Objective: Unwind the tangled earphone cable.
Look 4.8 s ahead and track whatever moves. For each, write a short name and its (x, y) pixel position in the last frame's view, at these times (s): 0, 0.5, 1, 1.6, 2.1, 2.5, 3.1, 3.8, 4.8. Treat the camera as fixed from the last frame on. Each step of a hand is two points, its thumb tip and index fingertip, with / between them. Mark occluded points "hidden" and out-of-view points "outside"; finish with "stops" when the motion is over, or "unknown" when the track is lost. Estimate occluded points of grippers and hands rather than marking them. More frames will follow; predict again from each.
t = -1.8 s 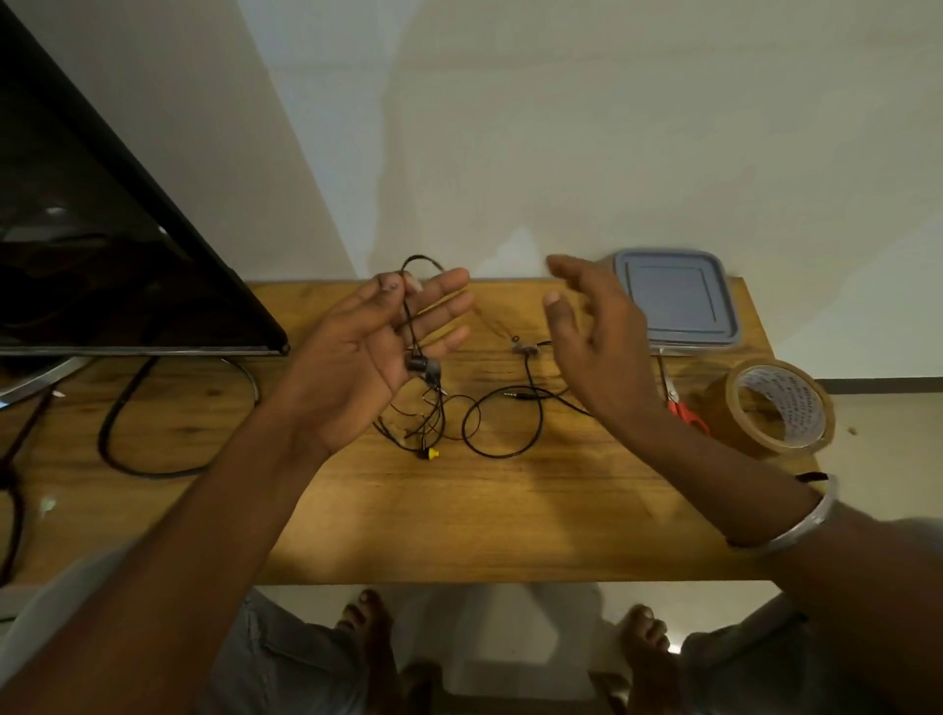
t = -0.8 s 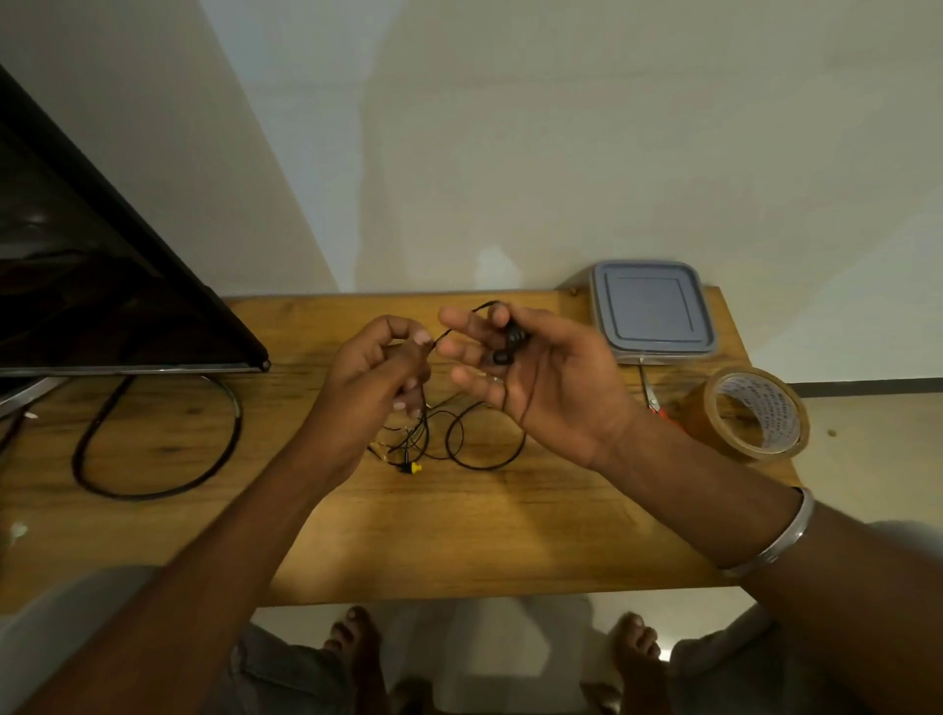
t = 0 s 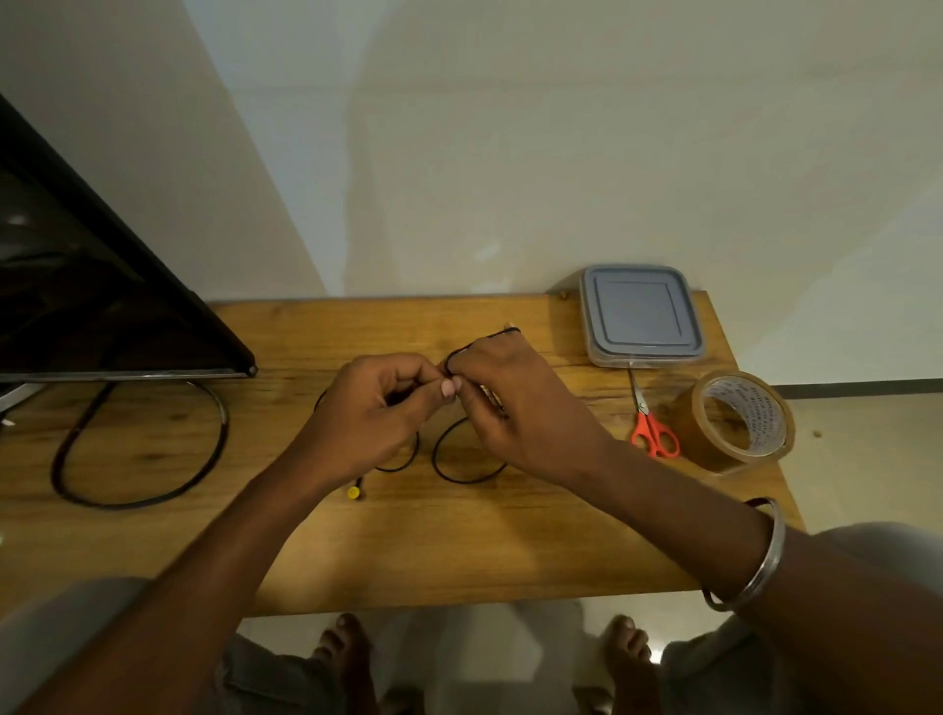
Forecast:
black wired earphones: (454, 380) (448, 383) (451, 368) (504, 323) (451, 365) (442, 375) (514, 311) (451, 386) (527, 310)
left hand: (455, 383)/(457, 400) (440, 374)/(441, 381) (424, 355)/(445, 347) (441, 380)/(461, 402) (441, 362)/(447, 389) (409, 335)/(417, 353) (448, 388)/(471, 397) (429, 348)/(431, 374) (456, 405)/(461, 409)
right hand: (456, 380)/(453, 394) (448, 381)/(458, 399) (468, 345)/(463, 357) (544, 267)/(529, 264) (453, 374)/(453, 393) (457, 357)/(441, 380) (553, 259)/(539, 251) (455, 372)/(443, 396) (546, 270)/(524, 279)

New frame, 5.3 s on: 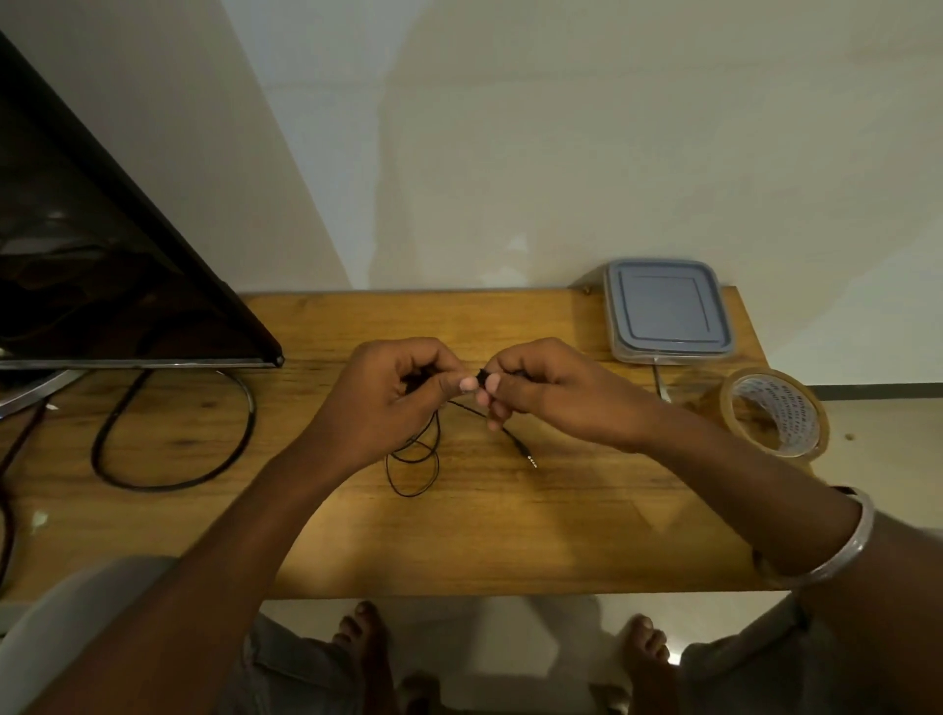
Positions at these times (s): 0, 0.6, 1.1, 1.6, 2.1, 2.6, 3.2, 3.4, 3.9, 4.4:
black wired earphones: (483, 386) (534, 303) (565, 290) (486, 375) (484, 390) (494, 376) (495, 391) (492, 394) (494, 397) (518, 457)
left hand: (473, 376)/(473, 386) (455, 356)/(466, 392) (498, 407)/(508, 441) (478, 374)/(480, 397) (470, 356)/(482, 354) (486, 381)/(499, 364) (486, 396)/(498, 374) (481, 359)/(484, 379) (462, 366)/(480, 382) (471, 429)/(454, 417)
right hand: (486, 373)/(483, 404) (581, 267)/(579, 269) (595, 251)/(583, 253) (495, 376)/(487, 399) (502, 381)/(499, 409) (511, 361)/(515, 380) (518, 353)/(523, 368) (510, 361)/(517, 375) (490, 363)/(489, 370) (501, 415)/(502, 424)

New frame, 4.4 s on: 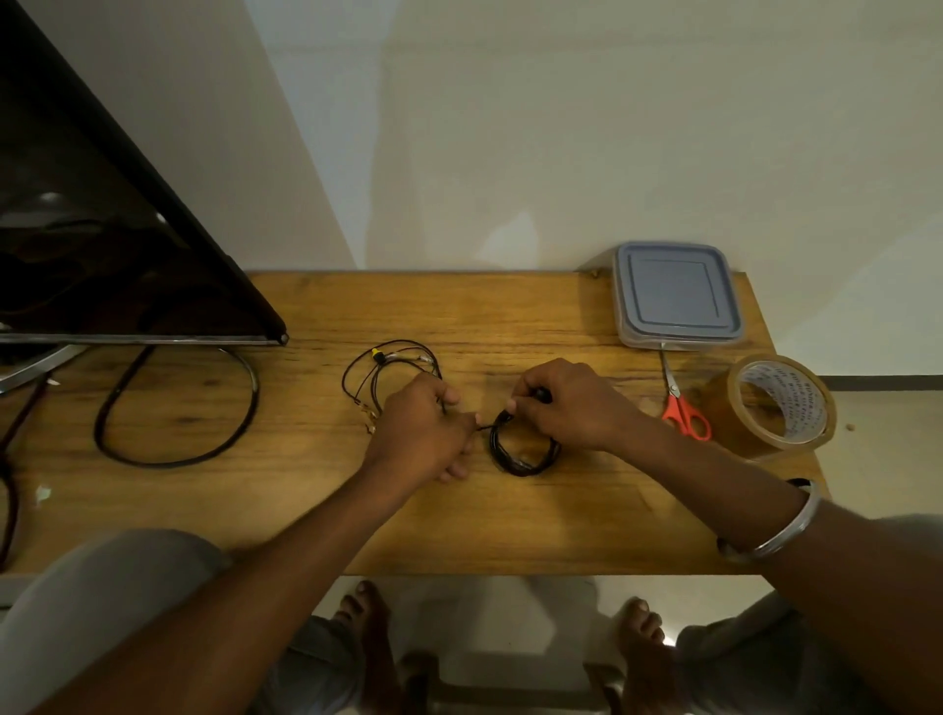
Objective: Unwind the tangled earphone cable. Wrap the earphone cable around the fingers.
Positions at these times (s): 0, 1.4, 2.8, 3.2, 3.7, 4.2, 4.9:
brown packing tape roll: (771, 404) (771, 404) (692, 419) (624, 460) (606, 462) (600, 429) (586, 434)
left hand: (477, 411)/(460, 398) (467, 352)/(452, 360) (516, 361)/(515, 360) (536, 408)/(536, 345) (535, 395)/(553, 338) (487, 350)/(488, 289) (527, 388)/(494, 250)
right hand: (506, 398)/(508, 406) (620, 280)/(614, 276) (629, 405)/(663, 407) (583, 433)/(607, 412) (557, 444)/(584, 404) (565, 438)/(585, 365) (546, 447)/(566, 371)

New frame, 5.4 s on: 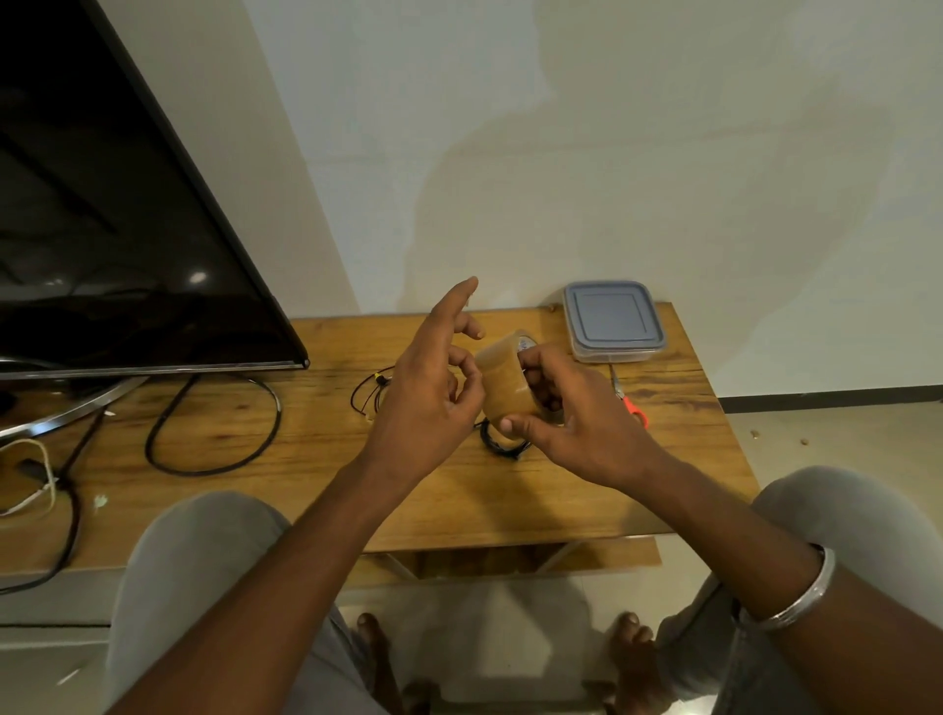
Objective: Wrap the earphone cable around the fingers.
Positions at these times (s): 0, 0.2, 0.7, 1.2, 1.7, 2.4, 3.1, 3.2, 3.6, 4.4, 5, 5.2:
brown packing tape roll: (508, 379) (511, 375) (503, 360) (508, 336) (511, 339) (500, 341) (499, 329) (497, 328) (499, 330) (496, 301) (501, 352) (504, 361)
left hand: (480, 370)/(470, 283) (473, 364)/(454, 278) (471, 349)/(485, 356) (507, 374)/(517, 365) (509, 369)/(519, 364) (479, 348)/(488, 335) (488, 350)/(497, 336) (486, 347)/(495, 335) (484, 358)/(492, 320) (492, 370)/(507, 328) (490, 380)/(506, 348) (496, 378)/(508, 351)
right hand: (497, 420)/(510, 371) (499, 414)/(513, 363) (509, 404)/(511, 352) (520, 367)/(515, 348) (523, 375)/(516, 348) (519, 375)/(500, 326) (523, 356)/(498, 336) (521, 355)/(497, 334) (516, 361)/(501, 318) (506, 352)/(540, 258) (511, 374)/(495, 333) (506, 380)/(497, 346)

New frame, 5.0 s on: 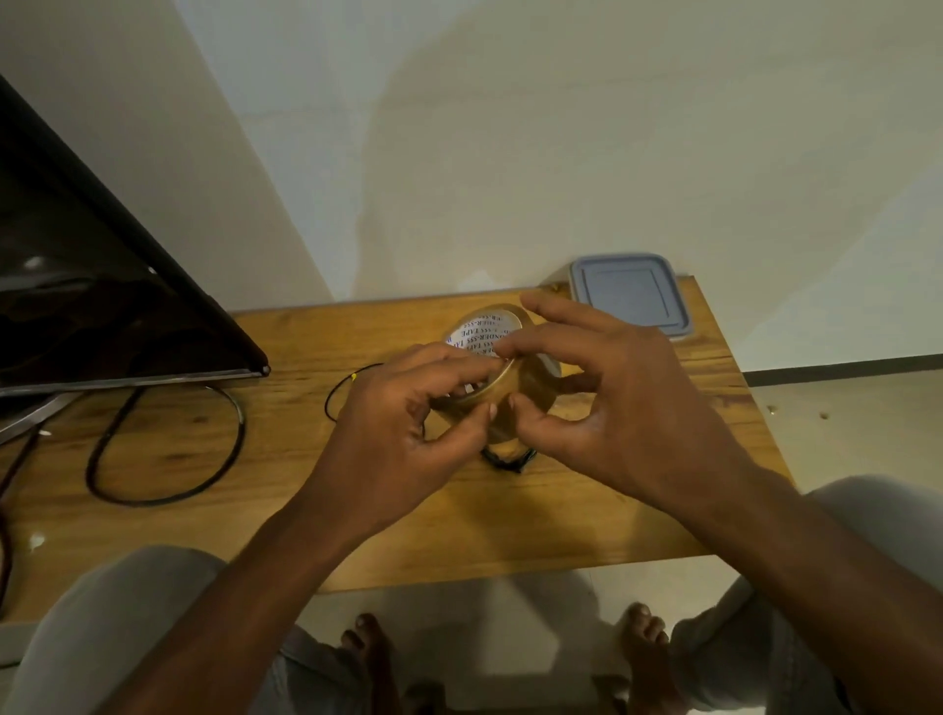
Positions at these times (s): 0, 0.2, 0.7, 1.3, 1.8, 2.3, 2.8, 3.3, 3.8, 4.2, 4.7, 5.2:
brown packing tape roll: (498, 369) (502, 380) (496, 388) (506, 366) (502, 367) (504, 360) (507, 361) (523, 341) (529, 324) (526, 313) (527, 320) (529, 333)
left hand: (484, 402)/(504, 360) (492, 401)/(507, 363) (488, 404)/(507, 369) (465, 377)/(491, 370) (462, 378)/(509, 371) (457, 388)/(509, 365) (464, 380)/(511, 362) (467, 363)/(467, 320) (467, 365)/(459, 357) (466, 371)/(464, 361) (461, 365)/(467, 363) (459, 351)/(463, 331)
right hand: (512, 401)/(489, 342) (505, 409)/(493, 359) (511, 407)/(489, 361) (515, 374)/(527, 305) (509, 374)/(525, 304) (512, 373)/(527, 299) (518, 373)/(525, 300) (537, 342)/(564, 286) (520, 351)/(561, 301) (504, 357)/(539, 322) (514, 348)/(553, 308) (561, 318)/(578, 277)

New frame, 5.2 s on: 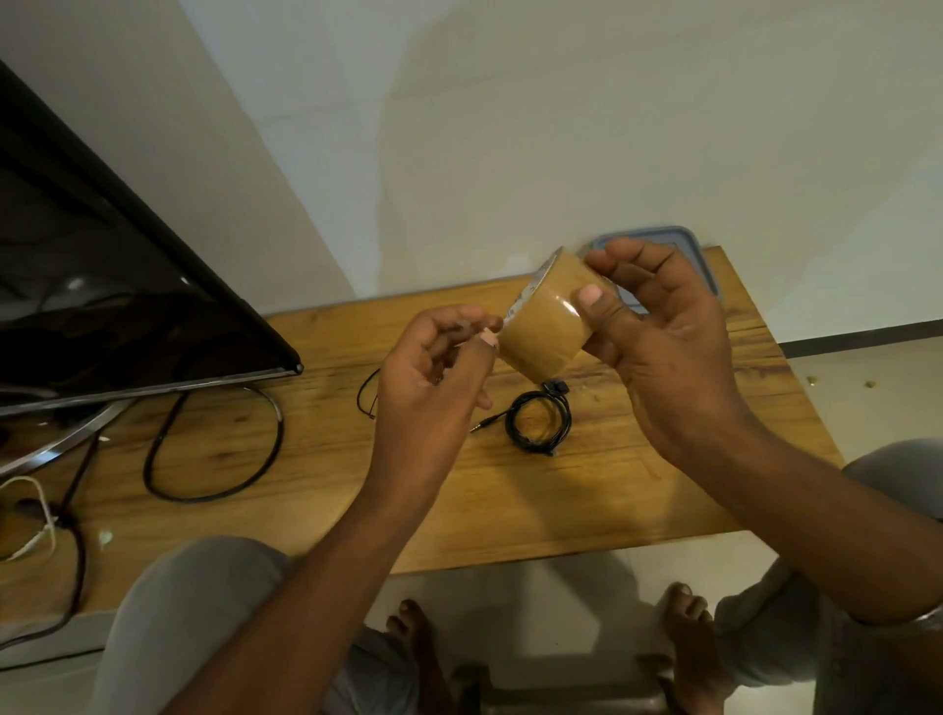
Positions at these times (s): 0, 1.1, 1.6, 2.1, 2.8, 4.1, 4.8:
brown packing tape roll: (553, 314) (530, 305) (529, 294) (536, 291) (533, 302) (529, 297) (516, 304)
left hand: (485, 336)/(487, 317) (528, 360)/(531, 323) (508, 353)/(513, 319) (522, 361)/(530, 320) (521, 365)/(539, 326) (511, 362)/(511, 328) (514, 368)/(525, 334)
right hand: (584, 297)/(600, 254) (560, 335)/(532, 316) (552, 336)/(525, 291) (568, 326)/(533, 311) (567, 332)/(536, 340) (569, 336)/(527, 311) (557, 333)/(518, 295)

